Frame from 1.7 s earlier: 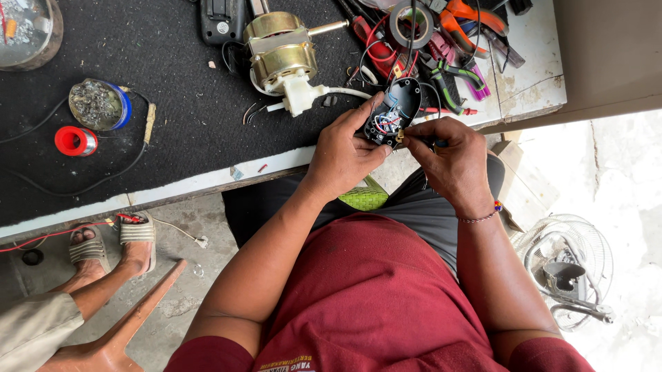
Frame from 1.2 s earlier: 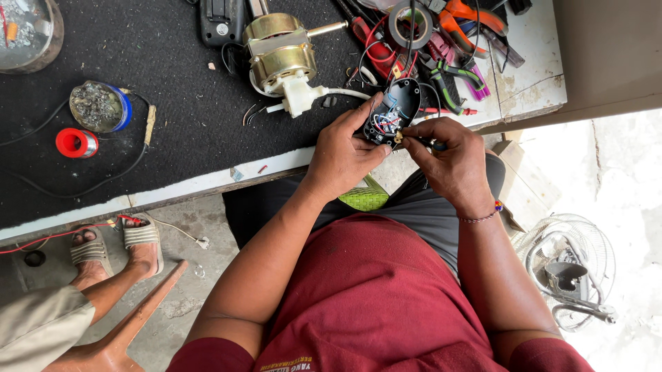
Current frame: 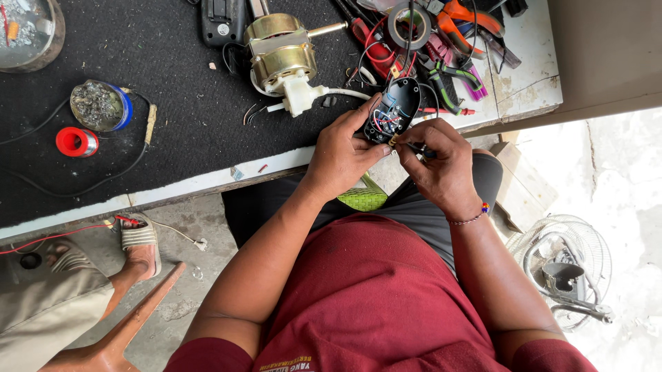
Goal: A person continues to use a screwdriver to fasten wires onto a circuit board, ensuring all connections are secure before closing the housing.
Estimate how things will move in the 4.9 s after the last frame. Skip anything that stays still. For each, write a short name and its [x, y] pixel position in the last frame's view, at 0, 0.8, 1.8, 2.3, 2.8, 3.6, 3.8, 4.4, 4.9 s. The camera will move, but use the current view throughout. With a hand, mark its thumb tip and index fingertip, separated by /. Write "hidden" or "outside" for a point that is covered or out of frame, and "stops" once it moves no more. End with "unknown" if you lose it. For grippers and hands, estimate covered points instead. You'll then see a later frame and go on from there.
small brass terminal: [393, 141] [394, 139] [392, 140] [394, 139] [390, 140] [386, 136] [387, 135] [403, 129] [397, 134]
right hand: [395, 141]/[398, 139] [400, 143]/[395, 144] [396, 139]/[403, 132] [397, 138]/[403, 133] [396, 144]/[399, 139] [389, 141]/[395, 131] [391, 140]/[395, 132] [410, 134]/[416, 126] [404, 137]/[410, 130]

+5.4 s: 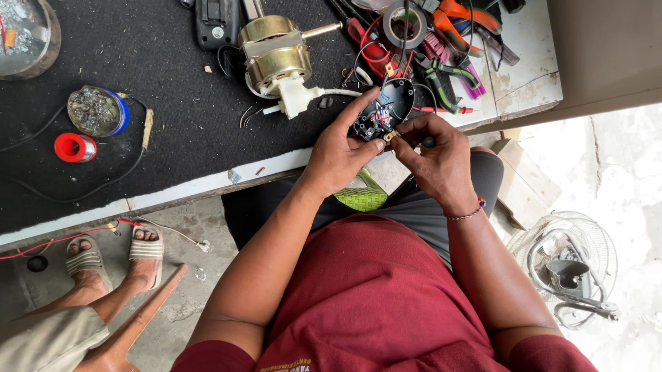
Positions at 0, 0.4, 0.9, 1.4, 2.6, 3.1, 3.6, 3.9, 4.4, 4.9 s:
black plastic housing with circuit board and wires: [383, 111] [384, 111] [384, 112] [385, 111] [385, 110] [385, 110] [383, 113] [370, 108] [357, 105] [354, 100]
yellow screwdriver with blue cap: [424, 155] [423, 155] [422, 159] [425, 161] [421, 147] [417, 145] [493, 148] [498, 145] [463, 141] [428, 136]
small brass terminal: [390, 135] [387, 136] [387, 131] [389, 134] hidden hidden [384, 139] [371, 136] [361, 131] [361, 126]
left hand: [382, 140]/[377, 85] [381, 139]/[375, 84] [383, 136]/[377, 86] [378, 132]/[379, 84] [379, 132]/[383, 83] [381, 127]/[382, 83] [372, 139]/[377, 92] [357, 139]/[367, 85] [352, 132]/[349, 80] [354, 126]/[348, 73]
right hand: [392, 139]/[401, 129] [393, 137]/[396, 131] [390, 134]/[392, 131] [396, 142]/[400, 131] [381, 128]/[389, 125] [378, 122]/[390, 123] [467, 112]/[467, 102] [477, 90]/[479, 93] [413, 99]/[411, 86] [401, 118]/[402, 104]

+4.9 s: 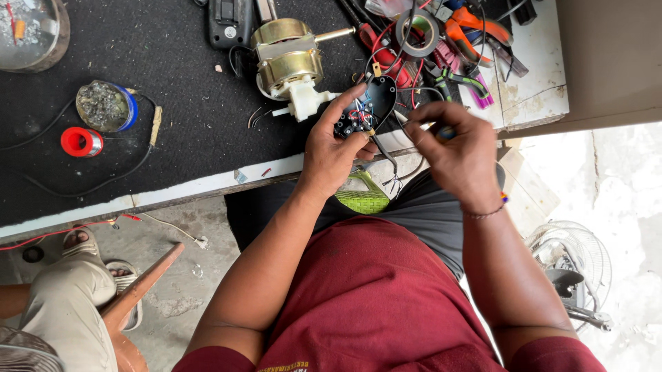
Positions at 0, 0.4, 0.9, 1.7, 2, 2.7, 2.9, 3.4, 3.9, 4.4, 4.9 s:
black plastic housing with circuit board and wires: [365, 107] [372, 111] [373, 110] [374, 111] [375, 111] [377, 113] [377, 113] [377, 113] [381, 114] stops
yellow screwdriver with blue cap: [437, 146] [413, 161] [417, 163] [418, 168] [420, 167] [422, 167] [422, 167] stops
small brass terminal: [371, 133] [380, 136] [385, 138] hidden hidden hidden hidden hidden [393, 138] stops
left hand: [364, 133]/[361, 81] [374, 135]/[376, 98] [380, 125]/[376, 102] [383, 121]/[377, 109] [384, 123]/[378, 109] [386, 124]/[381, 110] [384, 125]/[380, 112] [384, 125]/[380, 109] [377, 134]/[380, 86] [381, 132]/[377, 84] [378, 133]/[373, 84]
right hand: [411, 127]/[413, 113] [387, 134]/[388, 128] [391, 134]/[393, 126] [396, 140]/[388, 135] [396, 140]/[391, 134] [393, 145]/[394, 141] [390, 144]/[393, 140] [390, 145]/[391, 138] [403, 138]/[397, 135] [398, 140]/[399, 133] [404, 140]/[403, 131]

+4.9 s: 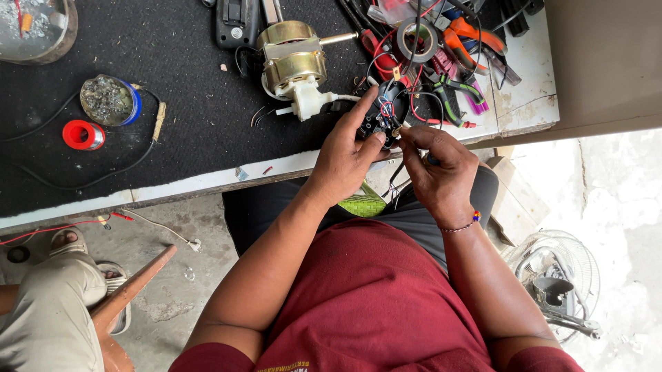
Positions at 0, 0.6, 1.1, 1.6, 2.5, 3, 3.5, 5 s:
yellow screwdriver with blue cap: [426, 166] [423, 169] [421, 170] [420, 170] [420, 168] [421, 169] [419, 169] [420, 178]
left hand: [379, 133]/[375, 85] [378, 134]/[373, 85] [377, 133]/[371, 87] [377, 134]/[371, 88] [377, 132]/[370, 88] [379, 135]/[371, 90] [379, 135]/[370, 89] [383, 147]/[384, 95]
right hand: [404, 140]/[404, 131] [399, 141]/[395, 133] [398, 144]/[393, 136] [397, 141]/[393, 133] [398, 140]/[395, 133] [399, 139]/[397, 133] [397, 139]/[394, 136] [393, 147]/[398, 135]

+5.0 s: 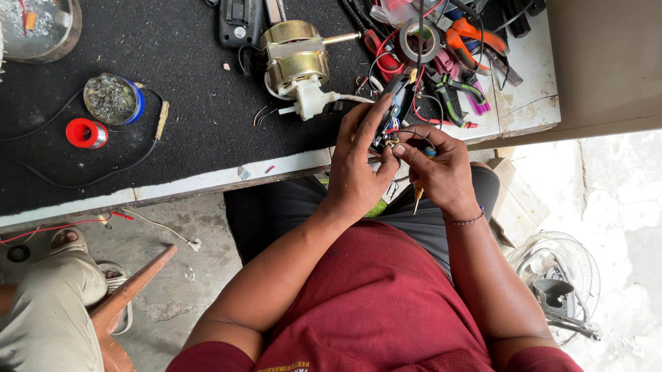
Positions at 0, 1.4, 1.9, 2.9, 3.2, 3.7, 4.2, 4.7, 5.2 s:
yellow screwdriver with blue cap: [422, 178] [424, 174] [431, 173] [434, 178] stops
small brass terminal: [392, 143] [397, 145] [399, 150] stops
left hand: [386, 146]/[387, 95] [387, 153]/[376, 92] [385, 149]/[371, 91] [392, 148]/[369, 96] [388, 144]/[365, 96] [390, 143]/[368, 97] [392, 146]/[369, 93] [390, 147]/[368, 95] [392, 150]/[370, 99]
right hand: [395, 147]/[400, 135] [399, 150]/[406, 140] [406, 152]/[410, 140] [402, 157]/[406, 143] [406, 161]/[410, 151] [409, 158]/[415, 148] [406, 152]/[411, 145] [401, 153]/[406, 150] [403, 147]/[406, 142]

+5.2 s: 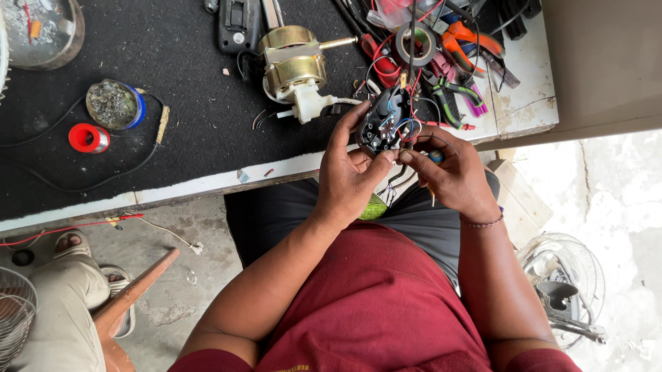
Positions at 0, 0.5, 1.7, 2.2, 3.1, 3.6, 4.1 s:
black plastic housing with circuit board and wires: [383, 121] [386, 119] [393, 115] [394, 116] [396, 124] [388, 116] [386, 118]
yellow screwdriver with blue cap: [433, 178] [439, 171] [442, 166] [443, 167] [434, 181] [489, 176] [478, 156]
left hand: [389, 152]/[367, 103] [379, 148]/[368, 102] [389, 156]/[380, 106] [389, 159]/[382, 109] [387, 155]/[381, 101] [386, 149]/[374, 102] [384, 149]/[373, 103]
right hand: [400, 149]/[403, 145] [406, 150]/[413, 141] [402, 146]/[410, 135] [401, 148]/[410, 139] [399, 156]/[414, 145] [600, 181]/[555, 180] [572, 156]/[542, 160]

